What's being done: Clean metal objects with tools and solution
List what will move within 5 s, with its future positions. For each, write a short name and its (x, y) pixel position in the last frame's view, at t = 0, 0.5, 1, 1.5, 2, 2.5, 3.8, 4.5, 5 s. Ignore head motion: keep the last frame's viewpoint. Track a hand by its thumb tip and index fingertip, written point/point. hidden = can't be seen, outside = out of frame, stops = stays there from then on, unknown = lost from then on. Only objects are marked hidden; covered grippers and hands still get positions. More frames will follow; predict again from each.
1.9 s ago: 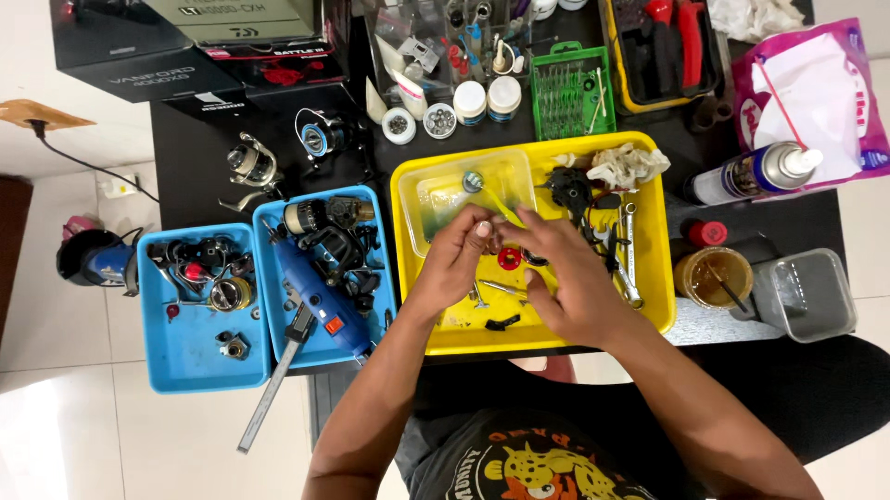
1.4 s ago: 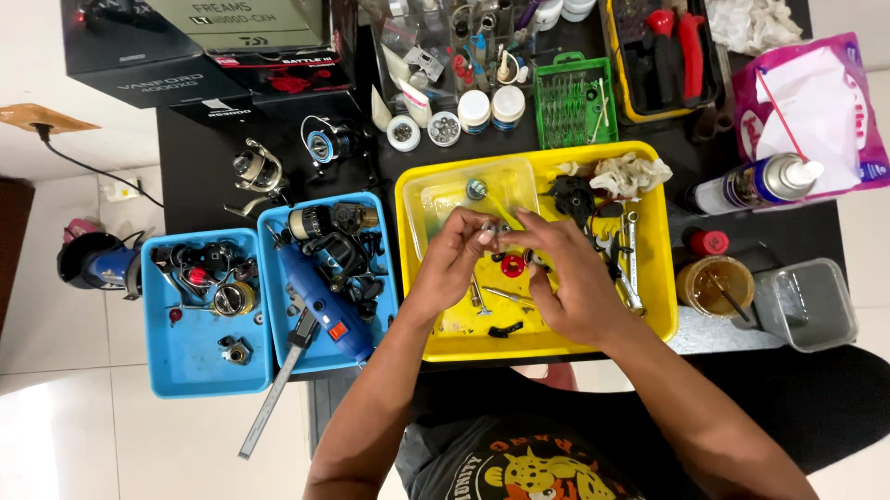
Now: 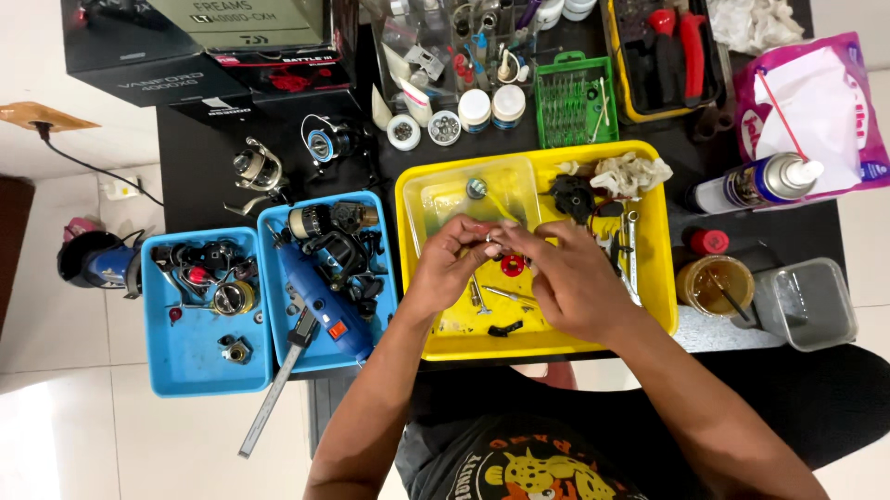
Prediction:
small round silver metal part: (494, 239) (496, 235) (493, 240) (491, 233) (487, 236) (493, 231) (496, 264) (493, 249) (491, 252)
left hand: (496, 251)/(492, 235) (496, 249)/(492, 234) (496, 250)/(492, 234) (490, 246)/(485, 232) (489, 245)/(482, 232) (489, 242)/(483, 228) (496, 269)/(499, 254) (486, 257)/(495, 243) (486, 259)/(493, 239)
right hand: (542, 266)/(511, 225) (540, 266)/(508, 229) (534, 265)/(502, 225) (533, 261)/(503, 220) (529, 263)/(501, 217) (529, 267)/(503, 217) (496, 269)/(483, 250) (520, 293)/(493, 267) (534, 296)/(505, 264)

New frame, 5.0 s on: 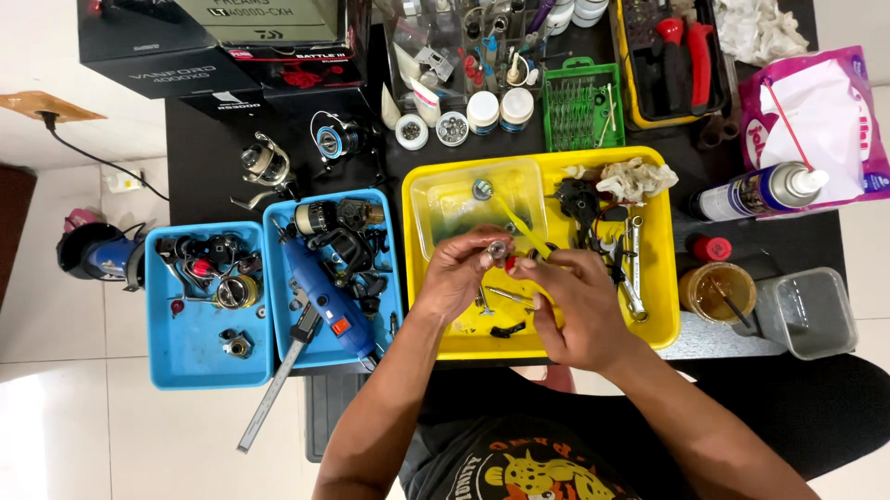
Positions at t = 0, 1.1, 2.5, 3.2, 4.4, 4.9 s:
small round silver metal part: (498, 250) (511, 269) (488, 241) (481, 242) (483, 235) (473, 248)
yellow-handled needle-nose pliers: (515, 297) (515, 297) (515, 297) (522, 278) (535, 277) (556, 289)
left hand: (493, 257)/(501, 238) (514, 284)/(519, 259) (494, 255)/(490, 232) (485, 248)/(483, 232) (485, 246)/(484, 226) (486, 262)/(476, 236)
right hand: (541, 294)/(514, 261) (522, 273)/(516, 263) (537, 308)/(540, 301) (535, 305)/(544, 288) (534, 285)/(539, 271) (559, 292)/(546, 287)

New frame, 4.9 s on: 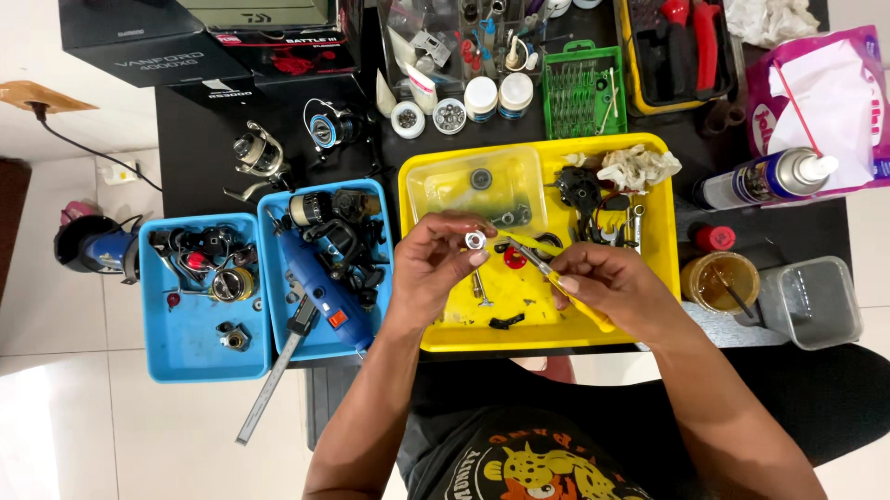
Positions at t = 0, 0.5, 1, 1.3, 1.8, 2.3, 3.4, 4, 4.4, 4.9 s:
small round silver metal part: (474, 240) (487, 251) (471, 230) (491, 232) (517, 221) (592, 169) (572, 233) (556, 238) (549, 228) (539, 232)
yellow-handled needle-nose pliers: (559, 282) (562, 284) (551, 283) (527, 287) (545, 296) stops
crumpled stained tissue: (638, 167) (638, 167) (638, 167) (638, 167) (638, 167) (631, 160) (610, 167) stops
left hand: (488, 254)/(476, 227) (500, 265)/(493, 237) (479, 241)/(474, 216) (504, 246)/(499, 220) (523, 231)/(526, 211) (604, 178)/(603, 166) (591, 250)/(594, 219) (577, 250)/(572, 225) (559, 235)/(562, 229) (541, 232)/(553, 242)
right hand: (562, 284)/(549, 279) (566, 287)/(554, 284) (554, 295)/(545, 284) (552, 299)/(553, 300) (597, 223)/(603, 205) (631, 177)/(637, 156) (599, 241)/(581, 234) (571, 240)/(568, 240) (569, 238)/(563, 234) (548, 247)/(551, 222)

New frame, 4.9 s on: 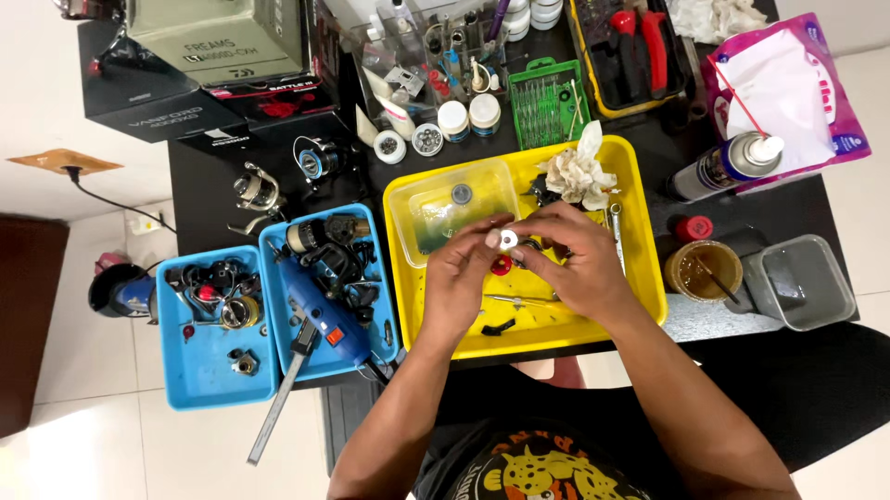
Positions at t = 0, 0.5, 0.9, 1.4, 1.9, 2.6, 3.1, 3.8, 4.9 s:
small round silver metal part: (506, 239) (518, 260) (483, 279) (452, 288) (450, 293) stops
yellow toothbrush: (444, 273) (444, 273) (444, 273) (444, 273) (444, 273) (444, 273) (444, 273) (463, 228) (441, 234)
left hand: (500, 237)/(514, 245) (512, 269)/(515, 276) (443, 287)/(446, 282) (419, 285)/(421, 272) (401, 281)/(403, 270) (402, 285)/(406, 274) (398, 282)/(398, 271) (415, 232)/(416, 236) (428, 219)/(419, 229)
right hand: (510, 251)/(509, 227) (525, 276)/(522, 258) (490, 289)/(486, 281) (444, 298)/(448, 294) (440, 305)/(445, 302) (450, 302)/(455, 296) (503, 255)/(505, 240) (517, 247)/(516, 236) (496, 254)/(496, 240)

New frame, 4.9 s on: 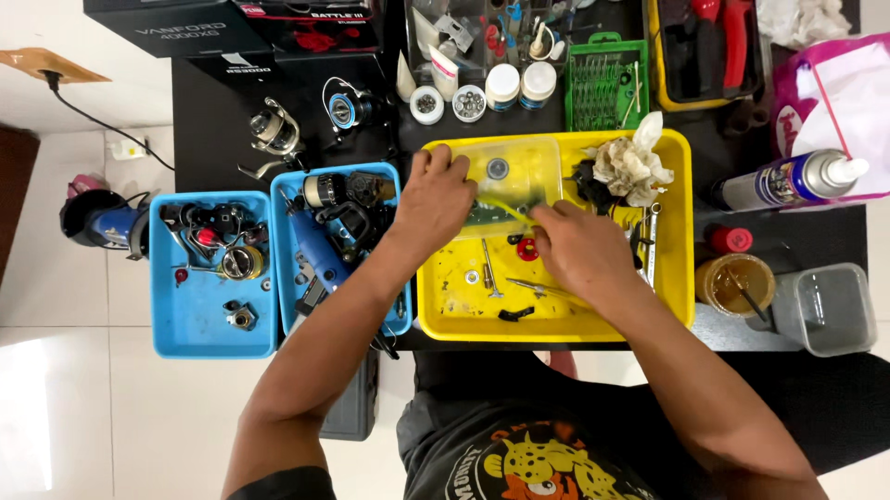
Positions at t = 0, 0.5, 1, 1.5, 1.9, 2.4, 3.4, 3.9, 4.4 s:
yellow toothbrush: (517, 214) (507, 210) (518, 206) (516, 205) (519, 202) (524, 205) (519, 200) (522, 196) (520, 203)
left hand: (467, 190)/(456, 201) (466, 189)/(457, 204) (478, 207)/(469, 198) (484, 211)/(469, 197) (486, 202)/(473, 190) (484, 194)/(479, 186) (479, 198)/(469, 187) (479, 185)/(467, 193) (479, 188)/(470, 192)
right hand: (538, 239)/(539, 224) (536, 231)/(544, 224) (543, 225)/(549, 218) (543, 225)/(548, 218) (546, 222)/(550, 216) (552, 222)/(555, 212) (545, 218)/(554, 214) (549, 216)/(555, 207) (545, 219)/(552, 206)

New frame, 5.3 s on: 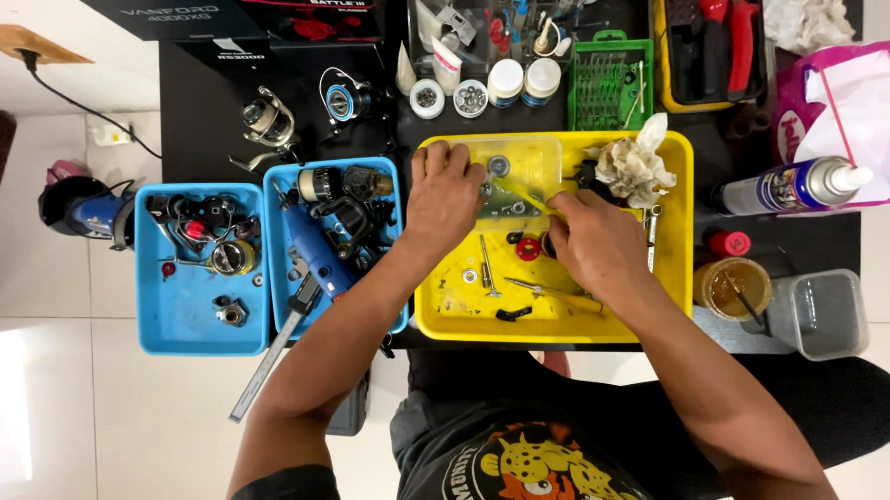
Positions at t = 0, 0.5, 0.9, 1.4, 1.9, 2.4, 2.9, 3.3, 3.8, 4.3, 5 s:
left hand: (478, 195)/(474, 183) (479, 190)/(467, 190) (477, 187)/(467, 189) (478, 193)/(464, 142) (479, 191)/(459, 110) (481, 194)/(458, 108) (479, 195)/(452, 110) stops

